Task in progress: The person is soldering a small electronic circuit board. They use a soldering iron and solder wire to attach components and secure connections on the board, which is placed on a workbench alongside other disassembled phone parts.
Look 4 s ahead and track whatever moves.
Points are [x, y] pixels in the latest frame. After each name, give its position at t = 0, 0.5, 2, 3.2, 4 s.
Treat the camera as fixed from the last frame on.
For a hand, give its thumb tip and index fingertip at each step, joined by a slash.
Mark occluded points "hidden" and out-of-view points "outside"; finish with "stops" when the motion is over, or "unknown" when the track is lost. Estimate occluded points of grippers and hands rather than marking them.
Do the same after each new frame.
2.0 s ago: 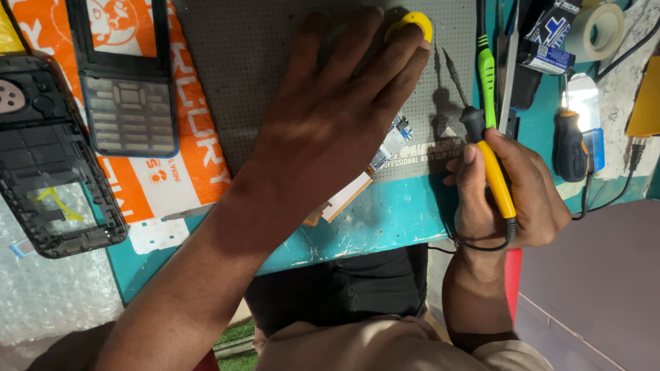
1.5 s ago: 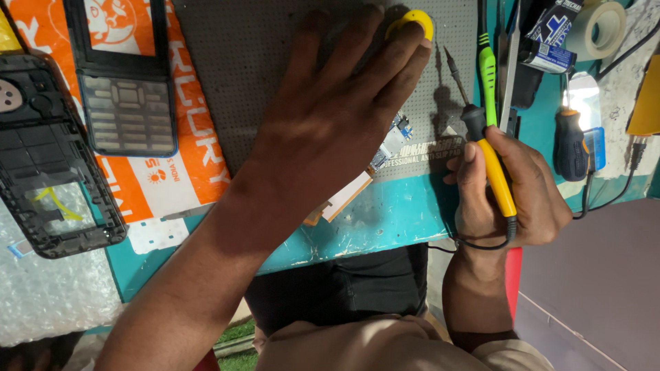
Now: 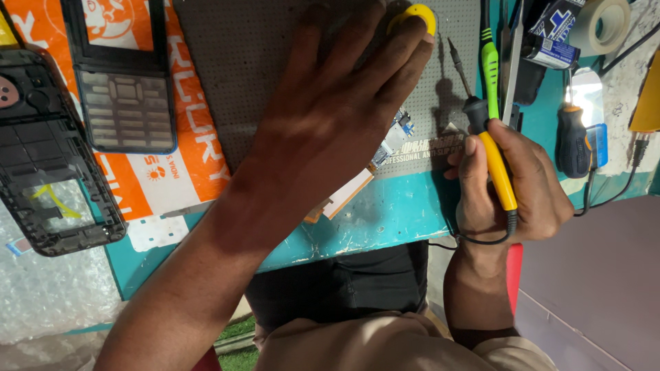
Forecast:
yellow-handled soldering iron: [489, 148] [489, 149] [522, 213] [445, 228] [443, 227]
left hand: [383, 87]/[410, 35] [376, 89]/[410, 35] [359, 109]/[384, 63] [312, 200]/[294, 164] [305, 203]/[296, 165]
right hand: [479, 134]/[496, 120] [480, 133]/[494, 122] [512, 217]/[530, 199] [432, 215]/[454, 211] [429, 216]/[453, 212]

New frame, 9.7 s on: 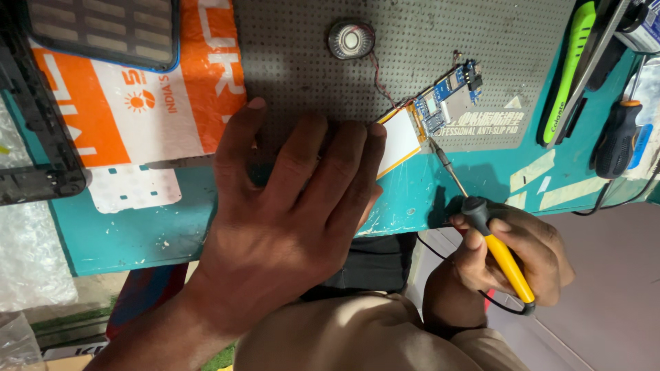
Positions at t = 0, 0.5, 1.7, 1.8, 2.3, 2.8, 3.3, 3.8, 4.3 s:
left hand: [371, 183]/[362, 133] [372, 182]/[363, 135] [371, 194]/[362, 137] stops

